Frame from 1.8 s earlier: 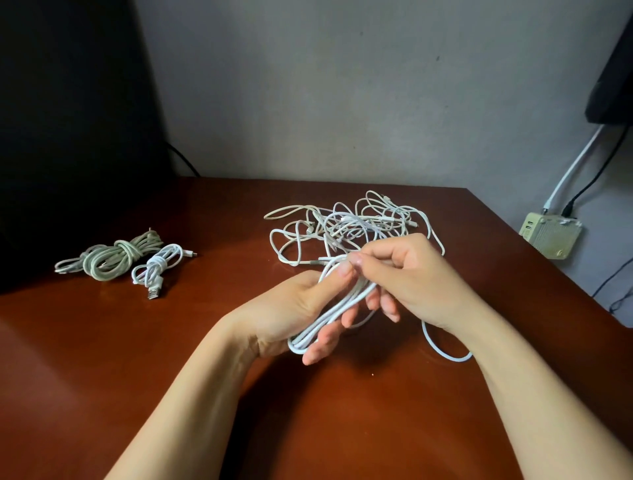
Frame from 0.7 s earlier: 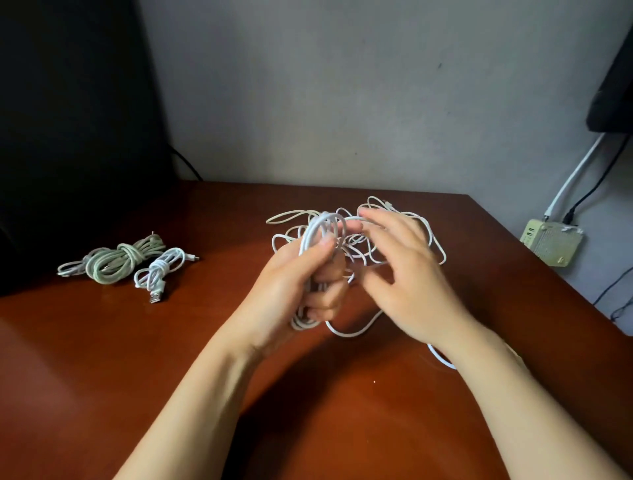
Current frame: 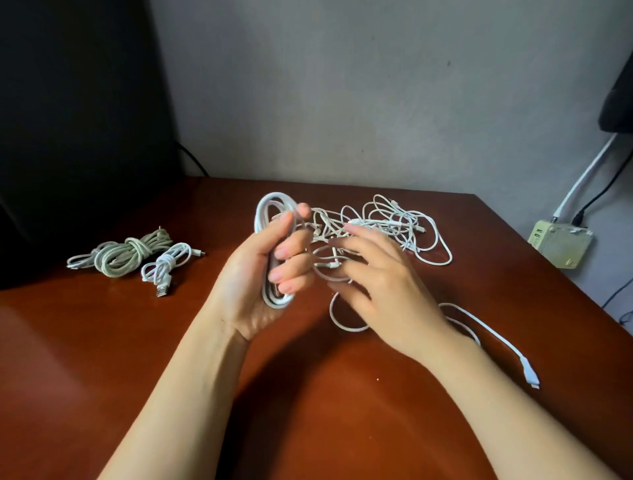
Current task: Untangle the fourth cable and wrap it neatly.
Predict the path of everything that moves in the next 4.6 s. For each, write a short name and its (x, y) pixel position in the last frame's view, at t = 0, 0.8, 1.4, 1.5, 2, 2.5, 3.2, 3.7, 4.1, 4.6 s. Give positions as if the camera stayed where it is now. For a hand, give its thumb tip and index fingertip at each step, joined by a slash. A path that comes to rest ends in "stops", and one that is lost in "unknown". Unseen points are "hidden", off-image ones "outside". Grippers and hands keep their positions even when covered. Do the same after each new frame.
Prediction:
white charging cable: (275, 252) (257, 254) (257, 250) (256, 251) (279, 244) (333, 274) (319, 272) (322, 267) (346, 279) (335, 274)
left hand: (301, 213)/(310, 214) (267, 213)/(270, 219) (246, 204)/(263, 216) (246, 207)/(261, 218) (294, 215)/(297, 227) (348, 238)/(354, 268) (362, 244)/(357, 246) (346, 231)/(353, 257) (402, 281)/(391, 280) (361, 296)/(384, 257)
right hand: (331, 276)/(331, 275) (318, 299)/(307, 271) (351, 264)/(350, 263) (342, 272)/(343, 273) (327, 284)/(333, 291) (328, 279)/(358, 279) (356, 252)/(396, 270) (324, 270)/(337, 283) (338, 257)/(367, 265) (399, 233)/(373, 206)

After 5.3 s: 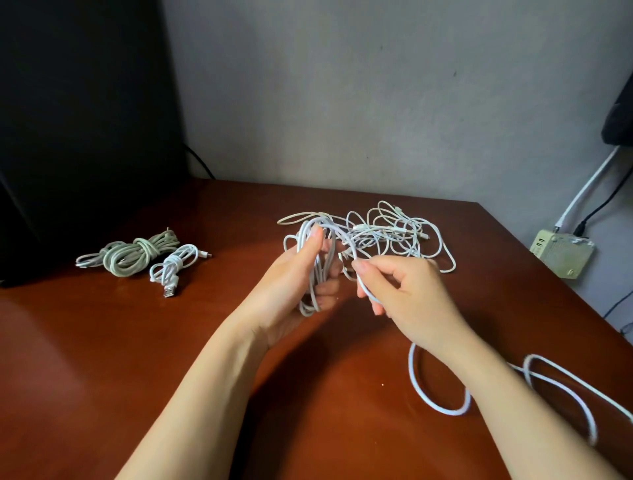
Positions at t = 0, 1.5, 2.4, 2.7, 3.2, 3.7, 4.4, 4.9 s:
white charging cable: (319, 265) (266, 250) (332, 284) (339, 282) (348, 284) (349, 285) (294, 258) (245, 244)
left hand: (327, 223)/(339, 254) (268, 211)/(279, 221) (326, 226)/(368, 282) (374, 312)/(378, 284) (380, 299)/(389, 286) (382, 304)/(386, 283) (316, 239)/(319, 231) (254, 216)/(256, 215)
right hand: (356, 260)/(363, 298) (355, 275)/(350, 287) (353, 256)/(350, 268) (360, 251)/(371, 267) (368, 249)/(377, 260) (367, 252)/(375, 264) (383, 244)/(374, 256) (365, 267)/(369, 276)

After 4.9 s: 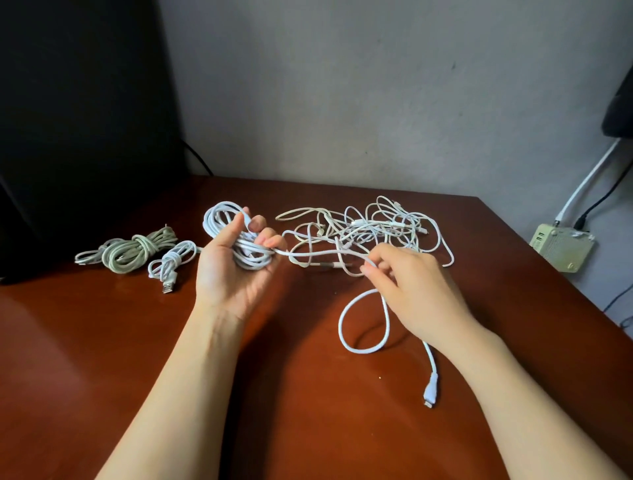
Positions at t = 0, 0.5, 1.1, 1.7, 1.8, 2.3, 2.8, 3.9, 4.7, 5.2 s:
white charging cable: (242, 240) (304, 260) (318, 264) (278, 257) (277, 254) (304, 260) (334, 285) (345, 286) (368, 285) (289, 246)
left hand: (251, 212)/(253, 210) (328, 247)/(334, 251) (348, 284)/(341, 265) (300, 254)/(291, 247) (300, 254)/(291, 244) (327, 286)/(340, 248) (352, 318)/(351, 304) (347, 319)/(369, 313) (404, 296)/(393, 318) (260, 222)/(288, 256)
right hand: (362, 262)/(367, 271) (357, 248)/(345, 257) (372, 238)/(371, 249) (400, 227)/(401, 241) (395, 242)/(401, 240) (343, 269)/(333, 235) (351, 257)/(348, 239) (378, 232)/(392, 250) (380, 248)/(396, 269) (329, 285)/(338, 300)

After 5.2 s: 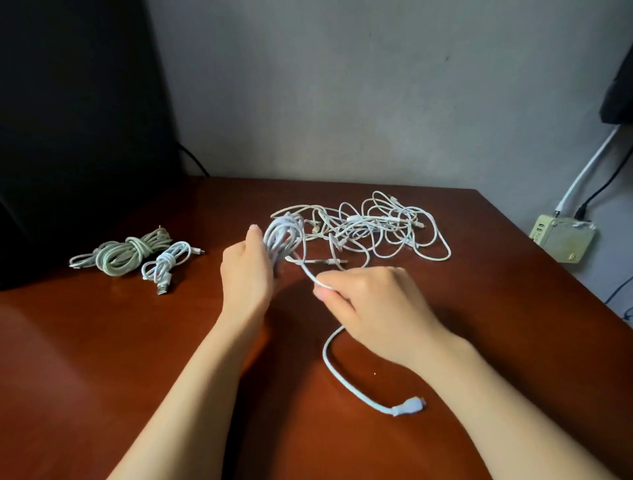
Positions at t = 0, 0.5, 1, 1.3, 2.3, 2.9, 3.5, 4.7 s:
white charging cable: (281, 243) (337, 283) (338, 260) (286, 249) (342, 296) (349, 266) (237, 234) (343, 260)
left hand: (252, 221)/(281, 254) (328, 241)/(310, 282) (320, 225)/(346, 263) (264, 226)/(301, 253) (330, 261)/(311, 298) (344, 231)/(334, 280) (221, 231)/(242, 246) (343, 234)/(338, 273)
right hand: (321, 282)/(332, 297) (334, 256)/(338, 266) (357, 234)/(393, 275) (313, 279)/(331, 299) (344, 272)/(353, 266) (359, 261)/(351, 253) (317, 297)/(328, 303) (362, 253)/(352, 257)

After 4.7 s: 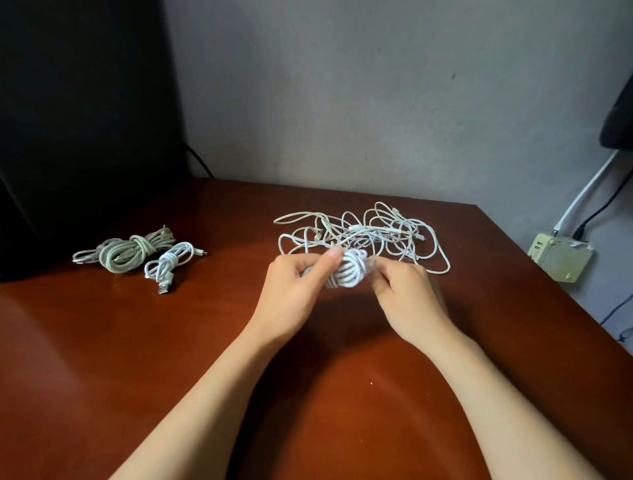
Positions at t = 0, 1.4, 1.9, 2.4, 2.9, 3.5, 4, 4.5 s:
white charging cable: (344, 268) (342, 304) (352, 290) (316, 259) (334, 261) (351, 270) (315, 260) (326, 270)
left hand: (346, 244)/(339, 281) (338, 269)/(324, 303) (355, 275)/(340, 297) (313, 232)/(326, 259) (332, 247)/(336, 272) (353, 262)/(361, 257) (313, 237)/(331, 254) (326, 247)/(335, 281)
right hand: (364, 263)/(353, 265) (337, 284)/(347, 281) (359, 272)/(345, 279) (343, 276)/(335, 290) (352, 279)/(337, 276) (355, 258)/(335, 285) (342, 275)/(334, 276) (332, 285)/(345, 287)

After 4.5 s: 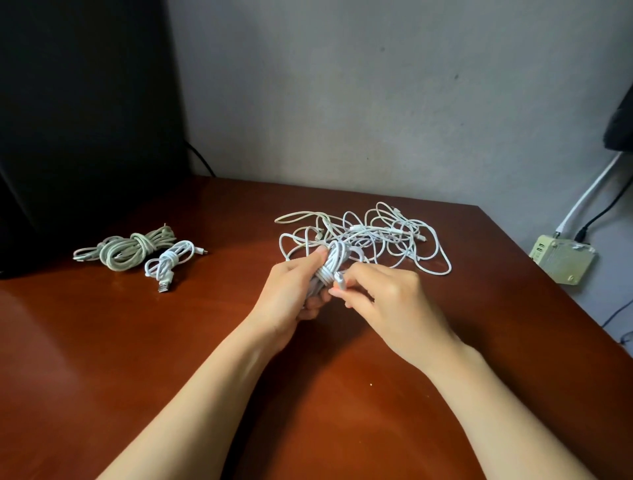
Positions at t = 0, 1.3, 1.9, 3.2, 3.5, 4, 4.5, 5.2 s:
white charging cable: (326, 270) (344, 295) (347, 275) (346, 275) (343, 280) (340, 281) (334, 282) (331, 292)
left hand: (327, 248)/(335, 281) (344, 276)/(348, 303) (357, 269)/(358, 281) (343, 258)/(346, 261) (337, 263)/(346, 269) (329, 258)/(332, 280) (324, 255)/(334, 285) (325, 272)/(338, 294)
right hand: (333, 286)/(346, 288) (340, 282)/(354, 271) (358, 271)/(350, 263) (357, 268)/(369, 266) (359, 265)/(372, 268) (352, 268)/(353, 264) (350, 268)/(352, 262) (339, 285)/(329, 268)

